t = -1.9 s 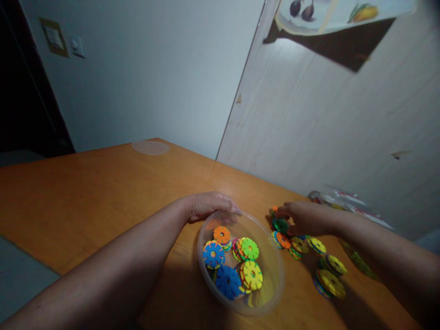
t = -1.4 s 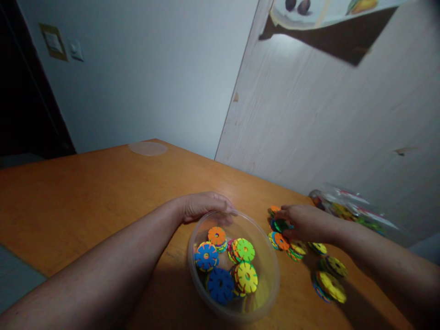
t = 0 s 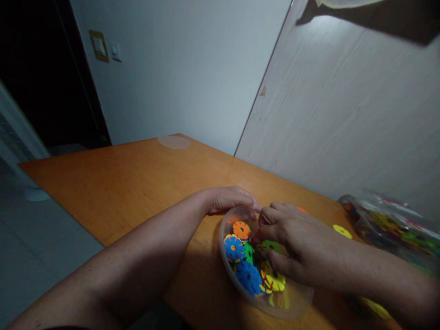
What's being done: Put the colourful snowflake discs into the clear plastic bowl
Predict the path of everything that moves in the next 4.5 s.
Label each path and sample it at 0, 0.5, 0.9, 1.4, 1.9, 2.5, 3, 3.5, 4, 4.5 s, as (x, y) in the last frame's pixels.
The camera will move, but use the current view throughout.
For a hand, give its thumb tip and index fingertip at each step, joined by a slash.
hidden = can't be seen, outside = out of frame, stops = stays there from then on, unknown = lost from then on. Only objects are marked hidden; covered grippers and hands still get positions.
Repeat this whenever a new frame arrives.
purple snowflake disc: (311, 231) (311, 231) (311, 231) (311, 231) (311, 231) (308, 230) (310, 233) (309, 231) (310, 228) (278, 233)
right hand: (269, 256)/(264, 253) (263, 257)/(264, 264) (263, 257)/(268, 264) (273, 236)/(271, 241) (315, 228)/(307, 223) (310, 231)/(309, 227) (321, 233)/(317, 228) (308, 231)/(310, 227) (310, 235)/(312, 228) (287, 242)/(284, 234)

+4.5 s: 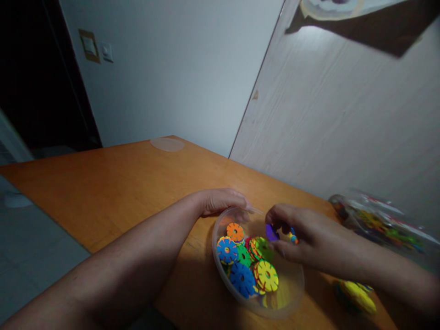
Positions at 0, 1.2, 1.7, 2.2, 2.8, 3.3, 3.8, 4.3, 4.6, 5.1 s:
purple snowflake disc: (272, 234) (244, 255) (244, 255) (244, 255) hidden hidden hidden hidden hidden hidden
orange snowflake disc: (302, 246) (302, 246) (300, 244) (282, 236) (244, 254) stops
green snowflake disc: hidden hidden hidden hidden hidden (299, 245) (297, 243) (297, 243) (304, 234) (251, 248)
right hand: (280, 243)/(277, 234) (319, 255)/(313, 242) (306, 254)/(300, 243) (289, 252)/(282, 232) (266, 259)/(258, 234) (318, 247)/(310, 236) (307, 254)/(295, 237) (308, 252)/(300, 240) (313, 244)/(305, 231) (260, 263)/(247, 236)

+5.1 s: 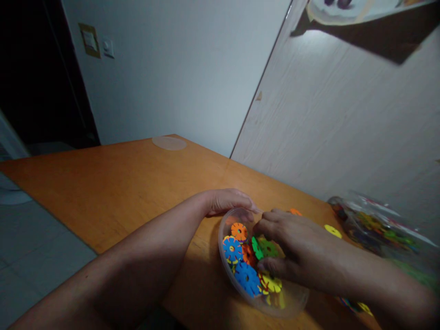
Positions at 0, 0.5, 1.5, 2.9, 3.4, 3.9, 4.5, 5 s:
clear plastic bowl: (263, 261) (264, 261) (263, 262) (260, 257) (260, 259) (260, 257) (260, 257) (256, 248)
green snowflake disc: (257, 248) (247, 253) hidden (250, 254) stops
light blue snowflake disc: hidden hidden hidden (300, 243) (303, 234) (278, 241) (271, 231) (271, 231)
left hand: (258, 211)/(258, 216) (257, 211)/(258, 216) (256, 211)/(258, 215) (256, 202)/(254, 212) (254, 195)/(253, 204) (213, 167)/(213, 171) (210, 167)/(209, 168) (212, 167)/(213, 175)
right hand: (266, 263)/(253, 237) (262, 259)/(266, 268) unknown

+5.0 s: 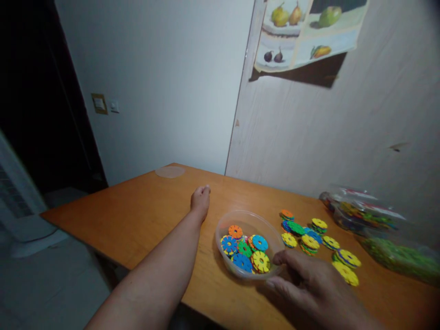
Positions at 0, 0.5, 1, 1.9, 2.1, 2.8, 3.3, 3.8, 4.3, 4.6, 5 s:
clear plastic bowl: (250, 246) (249, 225) stops
orange snowflake disc: (287, 214) (287, 214) (287, 214) (287, 212) (289, 213) (261, 200) (246, 221) (245, 225) stops
green snowflake disc: hidden hidden hidden hidden hidden (296, 214) (296, 214) (296, 214) (291, 214) (293, 214) (279, 207)
right hand: (273, 281)/(277, 277) (263, 245)/(269, 245) (286, 265)/(292, 278) (284, 274)/(277, 272) (282, 274)/(277, 271) (285, 275)/(283, 278) (284, 274)/(283, 278) (286, 276)/(282, 276) (284, 275)/(279, 274) (283, 274)/(279, 273) (286, 275)/(282, 277)

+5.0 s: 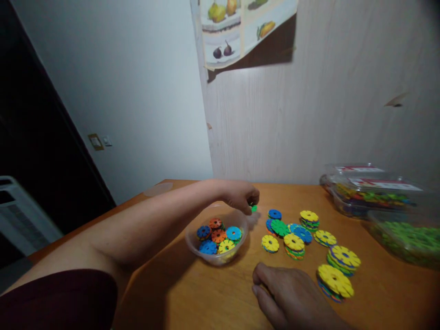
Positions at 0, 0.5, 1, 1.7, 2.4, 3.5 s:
green snowflake disc: (254, 208) (219, 234) stops
blue snowflake disc: (275, 214) (275, 214) (275, 214) (278, 215) (238, 221) (233, 233)
left hand: (248, 214)/(253, 209) (215, 241)/(222, 230) (250, 212)/(255, 208) (278, 219)/(278, 215) (233, 228)/(238, 220) (278, 220)/(277, 216)

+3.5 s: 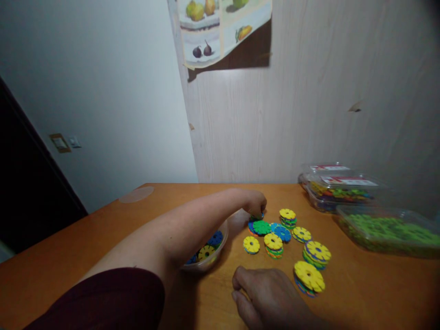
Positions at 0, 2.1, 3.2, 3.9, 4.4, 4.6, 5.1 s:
blue snowflake disc: (260, 214) hidden hidden (197, 229) stops
yellow snowflake disc: hidden (259, 216) (259, 213) (239, 207) (216, 237) stops
left hand: (260, 220)/(259, 216) (249, 221)/(264, 218) (247, 225)/(264, 219) (233, 213)/(241, 209) (217, 227)/(221, 220) (231, 209)/(235, 205) (247, 224)/(259, 215)

